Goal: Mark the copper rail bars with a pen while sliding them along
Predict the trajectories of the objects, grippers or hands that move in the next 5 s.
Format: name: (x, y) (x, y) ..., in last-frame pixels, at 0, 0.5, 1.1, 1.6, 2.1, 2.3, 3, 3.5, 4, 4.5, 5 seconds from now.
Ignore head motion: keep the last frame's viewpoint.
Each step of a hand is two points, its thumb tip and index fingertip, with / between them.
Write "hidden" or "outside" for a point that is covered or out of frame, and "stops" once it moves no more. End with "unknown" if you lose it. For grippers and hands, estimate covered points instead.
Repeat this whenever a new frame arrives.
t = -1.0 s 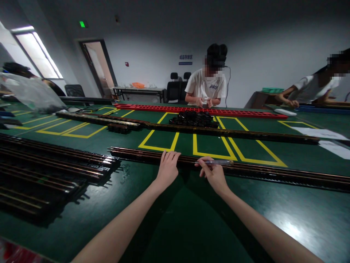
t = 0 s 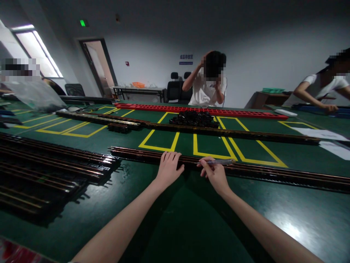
left hand: (182, 163)/(181, 156) (182, 163)/(181, 156) (177, 163)/(181, 155) (174, 163)/(182, 155) (184, 164)/(182, 156) (184, 163)/(182, 156) (182, 163)/(182, 157) stops

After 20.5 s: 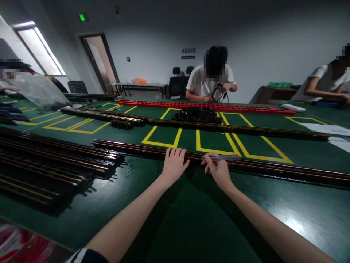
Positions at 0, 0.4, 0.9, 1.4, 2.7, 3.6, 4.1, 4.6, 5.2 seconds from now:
left hand: (188, 159)/(186, 152) (186, 158)/(184, 152) (182, 158)/(186, 151) stops

